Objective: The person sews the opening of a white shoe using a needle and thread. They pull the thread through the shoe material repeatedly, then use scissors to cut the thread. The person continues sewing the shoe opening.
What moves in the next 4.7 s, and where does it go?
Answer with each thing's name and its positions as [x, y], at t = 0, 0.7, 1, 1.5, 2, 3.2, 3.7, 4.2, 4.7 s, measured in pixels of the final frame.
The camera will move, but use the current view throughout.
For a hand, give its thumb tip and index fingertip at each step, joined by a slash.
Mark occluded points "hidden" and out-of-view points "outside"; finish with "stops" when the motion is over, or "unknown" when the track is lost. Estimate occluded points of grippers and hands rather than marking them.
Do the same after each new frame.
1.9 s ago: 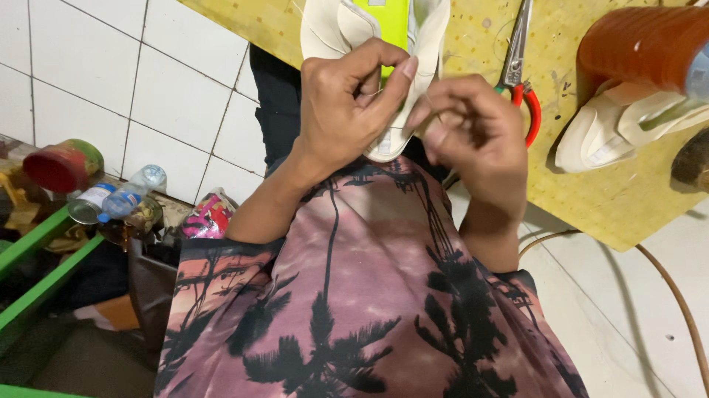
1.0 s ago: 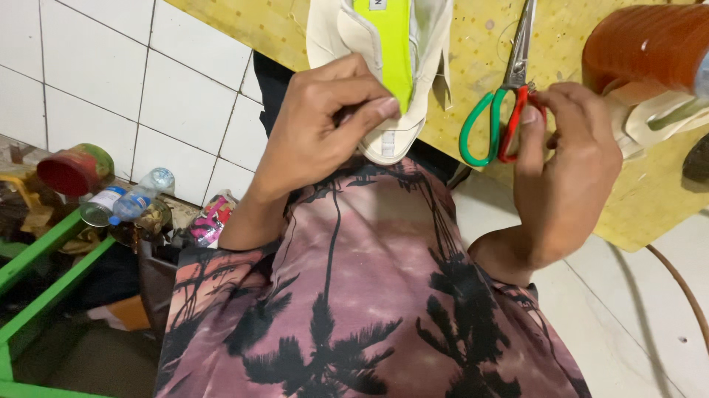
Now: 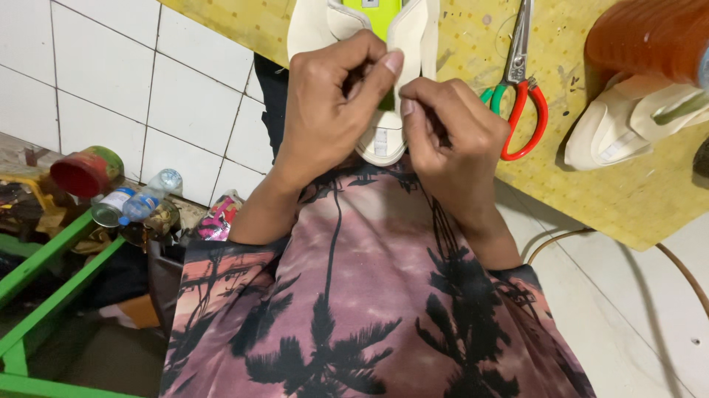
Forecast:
white shoe with lime green insole: [374, 33] [374, 33] [376, 37] [373, 39] [377, 41] [382, 49] stops
left hand: [395, 54]/[378, 86] [383, 69]/[385, 82] [395, 76]/[392, 76] [390, 75]/[390, 76] [371, 75]/[374, 81] [401, 79]/[401, 77] stops
right hand: [412, 94]/[402, 99] [417, 96]/[405, 95] [415, 93]/[405, 93] [409, 90]/[402, 94] [455, 88]/[459, 75] [428, 97]/[418, 77] stops

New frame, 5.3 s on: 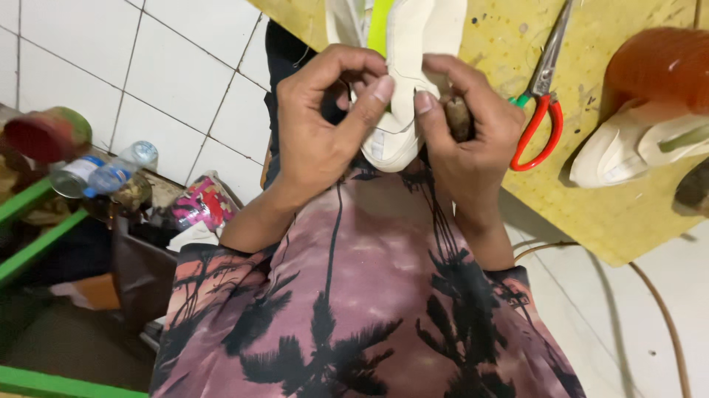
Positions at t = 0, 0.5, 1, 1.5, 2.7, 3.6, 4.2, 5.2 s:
white shoe with lime green insole: [399, 44] [400, 38] [402, 38] [399, 35] [405, 40] [403, 34] [384, 24] [361, 59]
sewing awl needle with wooden handle: [458, 113] [442, 143] [360, 130] [353, 127] [423, 155] [435, 149] [395, 142] [507, 155]
left hand: [391, 81]/[386, 73] [412, 85]/[402, 72] [410, 83]/[398, 68] [410, 80]/[395, 65] [355, 53]/[372, 75] [401, 68]/[400, 70] [354, 58]/[360, 56] [352, 175]/[279, 97]
right hand: [425, 90]/[430, 70] [417, 119]/[405, 110] [369, 121]/[358, 89] [353, 113]/[347, 84] [401, 125]/[392, 123] [408, 119]/[401, 119] [365, 114]/[358, 104] [495, 131]/[502, 105]

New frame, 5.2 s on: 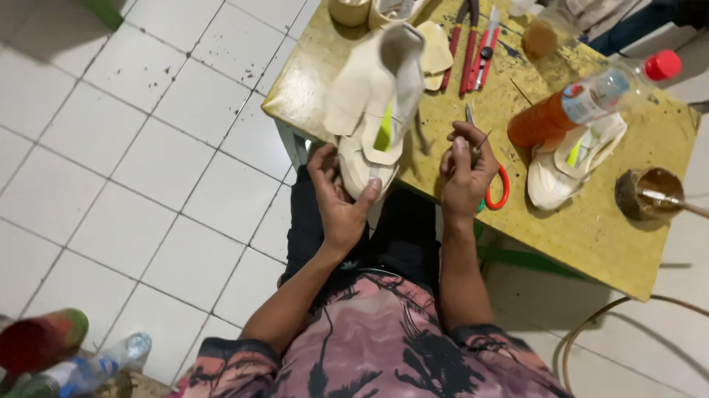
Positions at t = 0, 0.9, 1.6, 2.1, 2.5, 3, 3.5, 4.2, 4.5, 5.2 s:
white shoe with lime green insole: [377, 105] [354, 109] [361, 105] [356, 107] [362, 111] [375, 126] [394, 128] [399, 118] [413, 115] [403, 107]
scissors with red and green handles: [484, 157] [484, 157] [484, 157] [484, 157] [484, 157] [484, 157] [484, 157] [473, 157] [475, 160] [490, 282]
sewing awl needle with wooden handle: [473, 153] [440, 156] [433, 152] [432, 144] [429, 153] [426, 154] [443, 158] hidden hidden hidden
left hand: [383, 180]/[331, 146] [396, 176]/[343, 156] [396, 174]/[346, 154] [326, 168]/[316, 145] [329, 172]/[321, 146] [340, 188]/[335, 162] [383, 198]/[342, 161] [429, 115]/[411, 133] [395, 103]/[395, 129] [393, 124]/[403, 139]
right hand: [458, 140]/[456, 127] [429, 143]/[424, 135] [444, 137]/[431, 143] [437, 137]/[431, 131] [415, 144]/[419, 139] [412, 142]/[410, 139] [434, 149]/[430, 144] [475, 174]/[479, 159] [476, 185]/[482, 153] [470, 246]/[471, 266]

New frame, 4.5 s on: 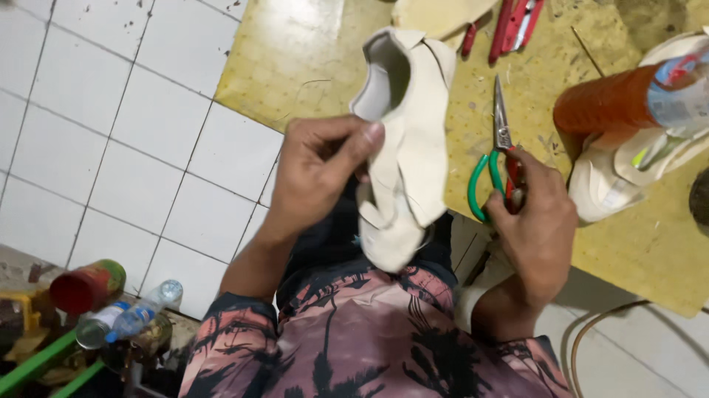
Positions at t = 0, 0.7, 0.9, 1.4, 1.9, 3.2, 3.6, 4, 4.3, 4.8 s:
white shoe with lime green insole: [408, 144] [389, 141] [387, 144] [390, 144] [385, 145] [399, 151] [400, 150] [396, 151] stops
scissors with red and green handles: [504, 146] [499, 306] [466, 286] [471, 293] [470, 295] [483, 310] [480, 308] [476, 306] stops
left hand: [379, 129]/[382, 160] [371, 174]/[389, 186] [376, 186]/[392, 186] [378, 200]/[398, 200] [374, 208]/[395, 200] [398, 220]/[411, 218] [401, 219]/[412, 210] [397, 217]/[405, 201] [402, 225]/[410, 206] [398, 225]/[406, 208]
right hand: [498, 197]/[513, 154] [480, 279]/[479, 299] [466, 295]/[426, 299] [500, 325]/[432, 311] [501, 326]/[434, 314] [501, 337]/[443, 326] [482, 334]/[439, 324] [489, 330]/[450, 332] [499, 336]/[440, 330] [496, 339]/[438, 332]

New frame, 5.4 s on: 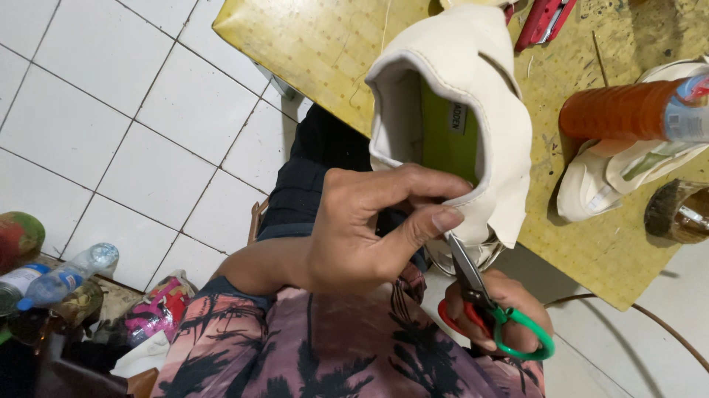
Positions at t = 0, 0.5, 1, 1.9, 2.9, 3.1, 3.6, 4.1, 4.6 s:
left hand: [458, 208]/[463, 195] [453, 202]/[460, 190] [443, 194]/[445, 201] [443, 203]/[441, 213] stops
right hand: [519, 330]/[451, 322] [528, 322]/[467, 331] [529, 321]/[440, 304] [527, 321]/[434, 315] stops

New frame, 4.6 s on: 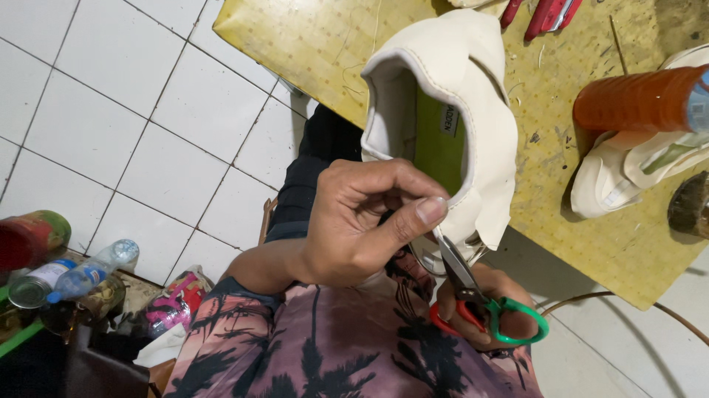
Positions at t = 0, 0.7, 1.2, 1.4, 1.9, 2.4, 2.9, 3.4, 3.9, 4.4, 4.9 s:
white shoe with lime green insole: [450, 135] [455, 139] [450, 124] [457, 119] [461, 114] [463, 121] [467, 121] [470, 124] stops
scissors with red and green handles: [470, 294] [472, 298] [537, 242] [487, 187] [495, 177] [550, 170] [529, 126] [546, 113] stops
left hand: [440, 203]/[440, 211] [446, 208]/[447, 215] [437, 141]/[442, 147] [449, 118]/[456, 116] [463, 160]/[454, 159] [457, 167]/[453, 160] [463, 163]/[460, 167] [469, 164]/[470, 169] [473, 163]/[472, 170] [474, 163]/[474, 170] [478, 168]/[481, 171]
right hand: [529, 324]/[440, 313] [484, 320]/[444, 314] [524, 240]/[500, 249] [453, 214]/[474, 160] [469, 205]/[471, 161] [515, 184]/[538, 166] [504, 161]/[533, 150] [489, 195]/[484, 180] [485, 186]/[487, 171] [488, 187]/[487, 173] [497, 194]/[494, 176]

